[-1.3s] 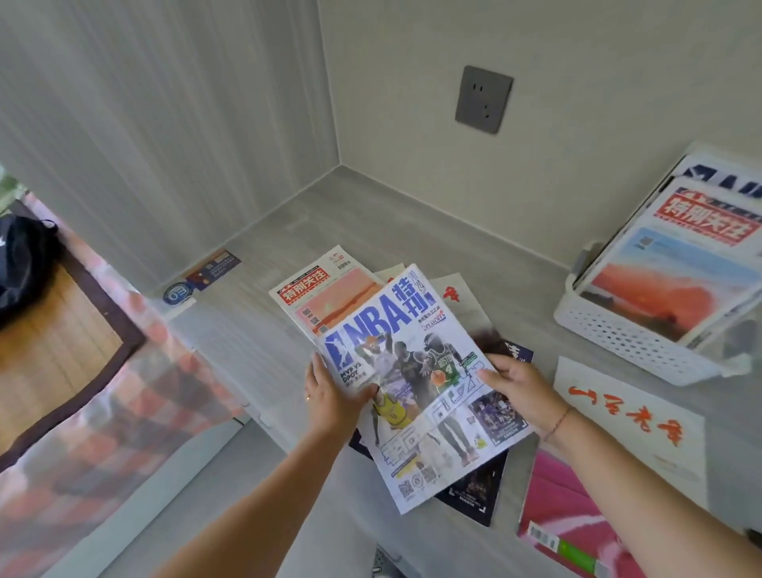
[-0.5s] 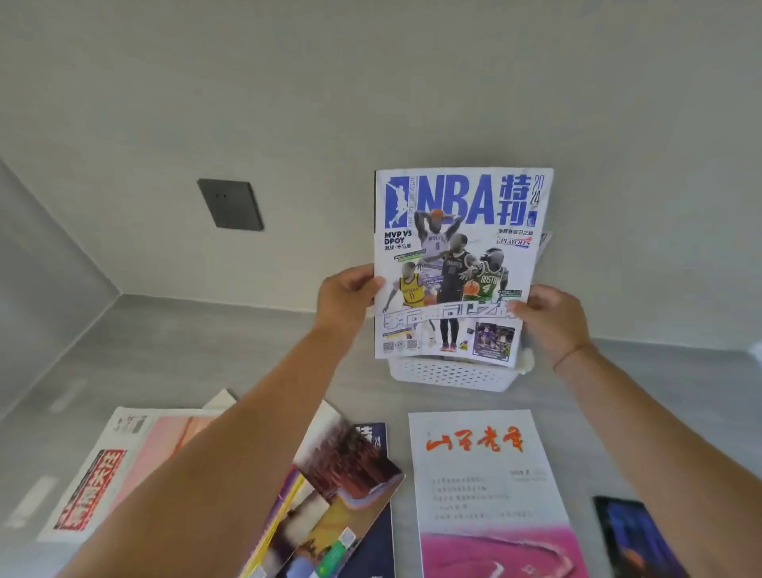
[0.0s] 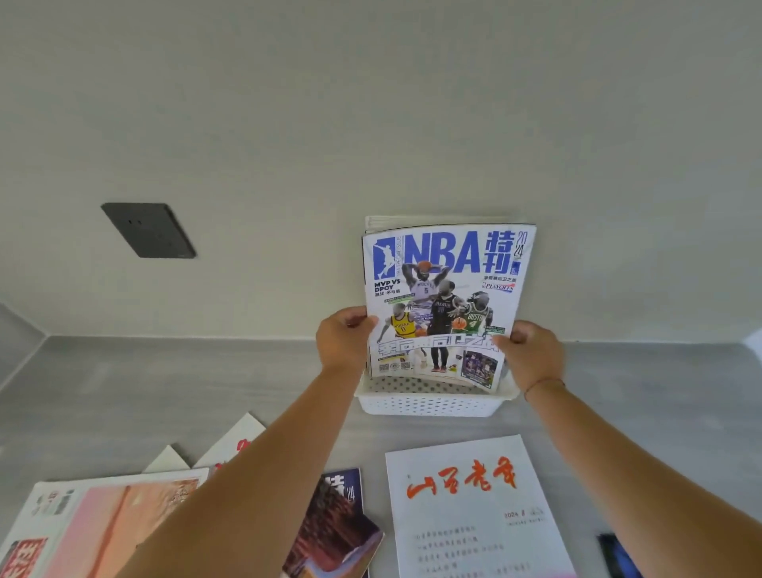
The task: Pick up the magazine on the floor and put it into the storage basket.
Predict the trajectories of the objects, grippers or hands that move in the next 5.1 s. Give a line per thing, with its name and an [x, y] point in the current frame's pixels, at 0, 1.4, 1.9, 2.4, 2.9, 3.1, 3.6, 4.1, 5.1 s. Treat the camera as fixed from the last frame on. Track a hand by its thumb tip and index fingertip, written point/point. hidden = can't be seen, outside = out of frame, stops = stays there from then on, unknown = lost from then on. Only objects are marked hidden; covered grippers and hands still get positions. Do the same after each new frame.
Special Focus magazine with peach field cover: [101, 533] [101, 533] [124, 543] [136, 536] [171, 466] [208, 432] [395, 303] [426, 325] [407, 356]
left hand: [375, 318]/[376, 309] [247, 489]/[226, 466] outside outside [52, 555]/[67, 532] [96, 498]/[123, 475] [319, 321]/[330, 311] [366, 323]/[368, 322] [348, 365]/[334, 353]
right hand: [497, 335]/[496, 339] [407, 437]/[410, 408] [174, 538]/[180, 485] [162, 540]/[174, 480] [183, 489]/[188, 456] [244, 443]/[231, 431] [448, 318]/[442, 310] [479, 333]/[471, 330] [484, 363]/[489, 347]

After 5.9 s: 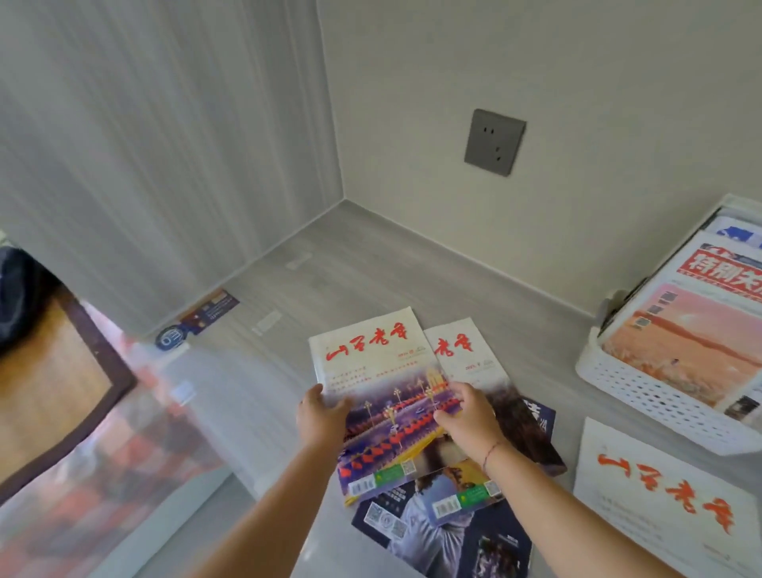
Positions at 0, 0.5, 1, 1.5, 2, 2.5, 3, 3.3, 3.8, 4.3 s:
white magazine with purple lantern picture: [383, 399] [392, 378] [593, 309] outside outside outside outside stops
white magazine with brown forest picture: [494, 399] [494, 399] [494, 399] [494, 399] [494, 399] [494, 399] [494, 399] [454, 416] [466, 406] [618, 337]
left hand: [352, 398]/[324, 386] [355, 380]/[365, 377] [495, 306]/[507, 304] [675, 283]/[684, 284] [648, 296]/[633, 285] [639, 298]/[622, 289] [417, 390]/[395, 376] [400, 401]/[377, 394] [421, 406]/[424, 398] [534, 318]/[548, 315]
right hand: [436, 409]/[446, 382] [440, 395]/[460, 369] [628, 355]/[625, 341] outside outside outside [558, 421]/[567, 404] [512, 426]/[522, 401] [508, 426]/[528, 403] [687, 377]/[692, 362]

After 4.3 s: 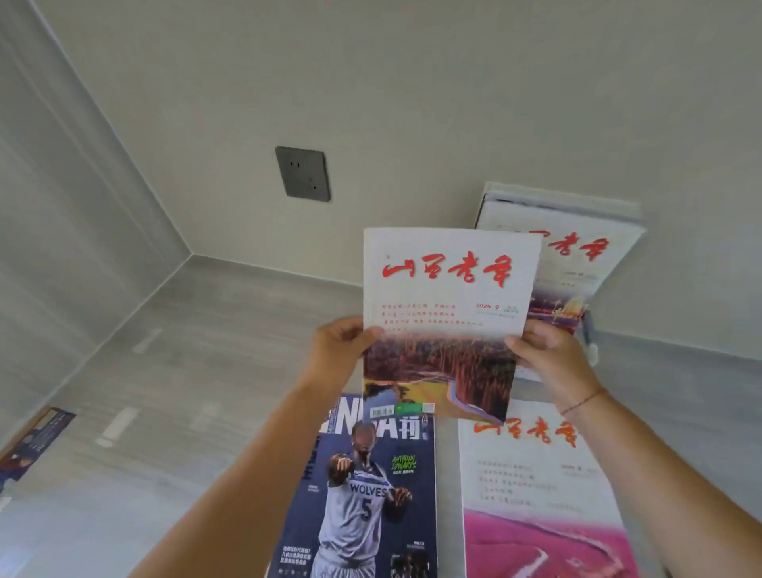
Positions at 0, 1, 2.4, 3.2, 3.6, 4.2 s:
white magazine with brown forest picture: [445, 324] [537, 283] [546, 283] stops
navy NBA magazine with Wolves player: [361, 495] [361, 495] [365, 524] [369, 501] [490, 341] [584, 235]
left hand: [378, 329]/[386, 324] [475, 276]/[462, 265] [312, 469]/[290, 458] [330, 436]/[333, 425] [398, 312]/[408, 302] [481, 254]/[480, 248]
right hand: [507, 338]/[504, 325] [585, 298]/[602, 288] [417, 484]/[428, 449] [427, 464]/[437, 442] [536, 355]/[531, 340] [598, 295]/[596, 291]

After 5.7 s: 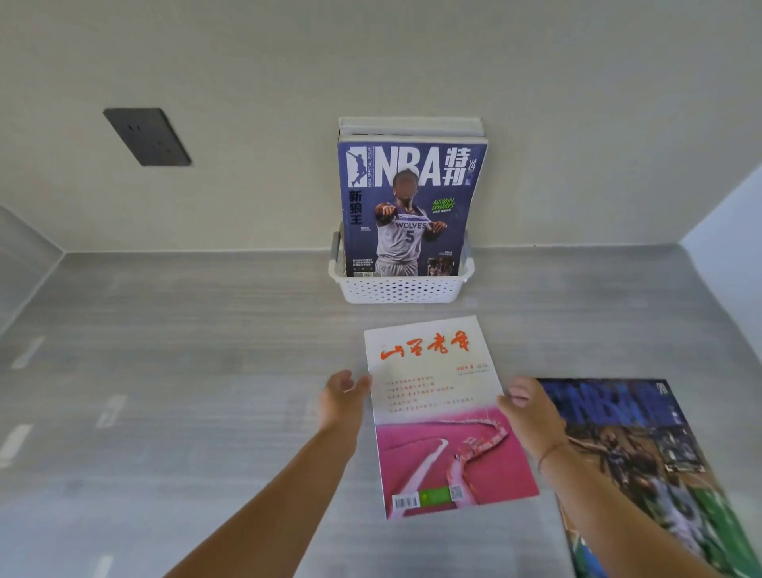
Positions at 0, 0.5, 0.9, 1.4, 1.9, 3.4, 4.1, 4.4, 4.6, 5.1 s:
white magazine with pink lake picture: [443, 411] [447, 409] [446, 368] [418, 156] [410, 214] [392, 207] stops
NBA magazine with green court cover: [643, 477] [643, 477] [643, 477] [643, 477] [643, 477] [627, 496] [684, 481] [634, 381] [546, 278] [415, 175]
left hand: [366, 376]/[351, 372] [402, 397]/[399, 380] [390, 350]/[401, 337] [346, 165]/[350, 154] [354, 210]/[349, 208] [577, 440]/[546, 426] [640, 465]/[655, 452] [578, 355]/[593, 354] [481, 271]/[491, 264] [355, 176]/[359, 172]
right hand: [497, 399]/[504, 383] [485, 404]/[495, 382] [498, 372]/[492, 363] [473, 184]/[469, 169] [459, 226]/[455, 227] [692, 491]/[722, 480] [724, 498]/[737, 489] [691, 428]/[683, 415] [607, 317]/[599, 301] [480, 189]/[473, 193]

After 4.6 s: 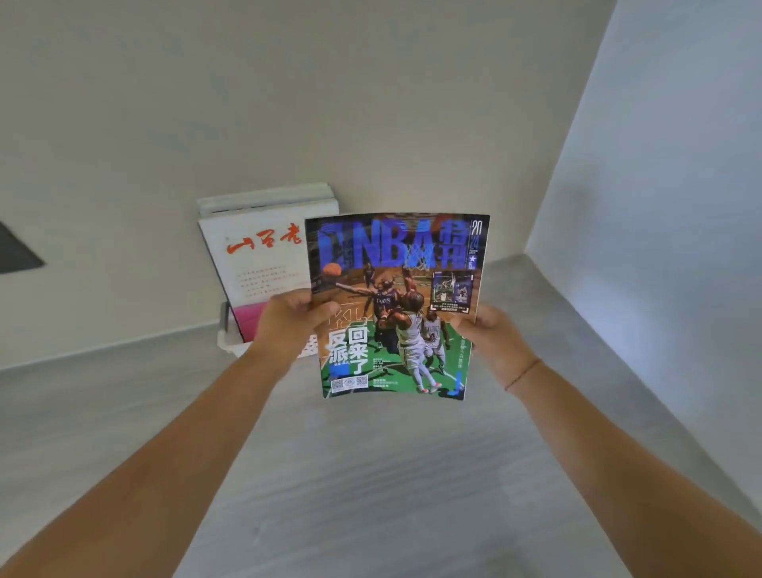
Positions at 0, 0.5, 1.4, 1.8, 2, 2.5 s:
NBA magazine with green court cover: [396, 306] [278, 241] [275, 273] [276, 272] [285, 280] [288, 281]
left hand: [343, 312]/[347, 305] [217, 249]/[218, 246] [219, 282]/[213, 283] [219, 281]/[213, 284] [223, 286]/[221, 283] [221, 292]/[232, 280]
right hand: [454, 327]/[446, 315] [337, 241]/[333, 245] [321, 263]/[317, 264] [326, 263]/[329, 266] [334, 268]/[338, 271] [318, 259]/[325, 247]

